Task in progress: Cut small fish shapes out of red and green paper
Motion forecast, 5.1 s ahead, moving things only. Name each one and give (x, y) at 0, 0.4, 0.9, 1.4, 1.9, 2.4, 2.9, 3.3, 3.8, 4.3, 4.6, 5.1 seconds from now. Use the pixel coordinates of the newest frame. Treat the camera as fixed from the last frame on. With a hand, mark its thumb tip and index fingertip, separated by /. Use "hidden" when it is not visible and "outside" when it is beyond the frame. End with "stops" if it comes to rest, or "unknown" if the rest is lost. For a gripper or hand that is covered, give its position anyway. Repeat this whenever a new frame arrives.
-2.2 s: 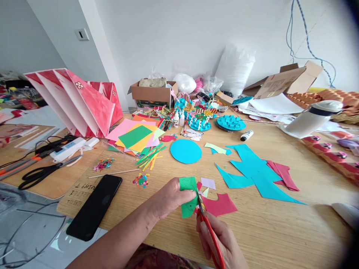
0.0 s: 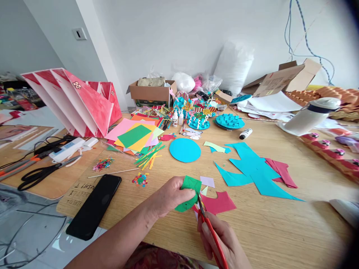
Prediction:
red-handled scissors: (209, 225) (209, 225) (209, 225) (210, 225) (211, 225) (211, 226) (210, 227) (210, 228) (211, 227) (210, 228) (211, 230) (212, 232)
left hand: (198, 193)/(192, 197) (198, 194)/(192, 197) (198, 194)/(193, 197) (201, 195)/(200, 200) (204, 194)/(203, 201) (202, 194)/(204, 200) (201, 192)/(198, 198) (201, 194)/(198, 199) (201, 192)/(197, 197) (199, 195)/(197, 200) (198, 197)/(197, 202) (198, 200)/(197, 204)
right hand: (198, 220)/(205, 241) (199, 219)/(204, 240) (200, 220)/(205, 240) (200, 218)/(205, 238) (202, 219)/(206, 238) (201, 219)/(207, 240) (201, 220)/(206, 241) (201, 222)/(206, 244) (200, 220)/(208, 242) (199, 225)/(204, 243) (200, 226)/(211, 246) (204, 229)/(214, 250)

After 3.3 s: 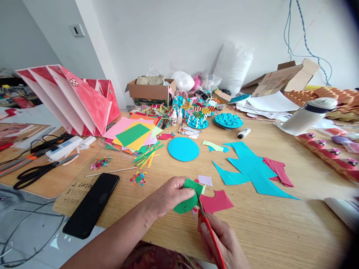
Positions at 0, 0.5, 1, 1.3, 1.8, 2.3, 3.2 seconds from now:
green paper fish cutout: (189, 197) (189, 196) (188, 198) (188, 199) (188, 200) (190, 197) (202, 203)
red-handled scissors: (208, 226) (208, 225) (207, 226) (208, 228) (209, 230) (211, 226) (214, 231)
left hand: (199, 193)/(196, 197) (198, 190)/(195, 195) (197, 193)/(195, 198) (196, 196)/(194, 200) (195, 199)/(195, 202) (199, 190)/(195, 195) (207, 191)/(199, 194)
right hand: (199, 220)/(203, 242) (197, 218)/(205, 240) (196, 223)/(201, 241) (198, 224)/(208, 244) (202, 227)/(211, 248) (203, 220)/(212, 241) (204, 215)/(198, 229)

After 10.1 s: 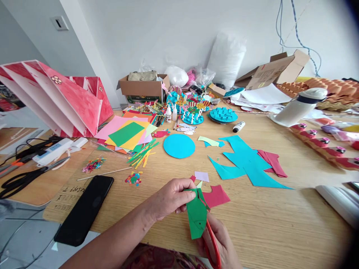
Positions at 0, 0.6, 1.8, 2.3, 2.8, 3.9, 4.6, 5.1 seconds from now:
green paper fish cutout: (196, 214) (195, 214) (188, 193) (191, 149) (182, 151) (164, 149) stops
red-handled scissors: (210, 235) (209, 226) (207, 174) (222, 153) (208, 158) (189, 176) stops
left hand: (198, 195)/(193, 201) (196, 195)/(193, 201) (195, 188)/(195, 179) (200, 164)/(197, 159) (193, 156)/(189, 162) (175, 148)/(175, 153) stops
right hand: (198, 219)/(200, 238) (199, 214)/(200, 236) (199, 184)/(203, 181) (205, 151)/(210, 151) (193, 158)/(197, 159) (181, 168)/(184, 184) (179, 168)/(186, 184) (178, 169)/(185, 184)

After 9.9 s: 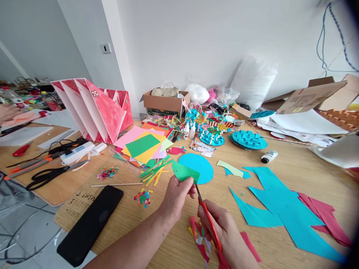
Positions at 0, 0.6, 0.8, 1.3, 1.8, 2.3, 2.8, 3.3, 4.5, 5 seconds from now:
green paper fish cutout: (185, 172) (185, 173) (185, 173) (183, 173) (188, 177) (194, 188) (192, 191) (190, 191) (191, 192) (192, 194)
red-handled scissors: (206, 214) (207, 213) (207, 213) (208, 213) (211, 212) (218, 214) (215, 215) stops
left hand: (195, 177)/(194, 185) (196, 178)/(194, 185) (195, 178)/(194, 185) (193, 175)/(190, 178) (196, 179)/(190, 176) (194, 175)/(196, 175) (197, 180)/(189, 185) (197, 180)/(187, 186) (197, 180)/(190, 187) (199, 183)/(190, 189)
right hand: (196, 205)/(206, 225) (197, 205)/(206, 224) (197, 205)/(207, 224) (199, 205)/(210, 224) (200, 202)/(209, 221) (205, 201)/(213, 222) (203, 202)/(210, 222) (202, 203)/(208, 225) (202, 204)/(213, 225) (202, 205)/(210, 226)

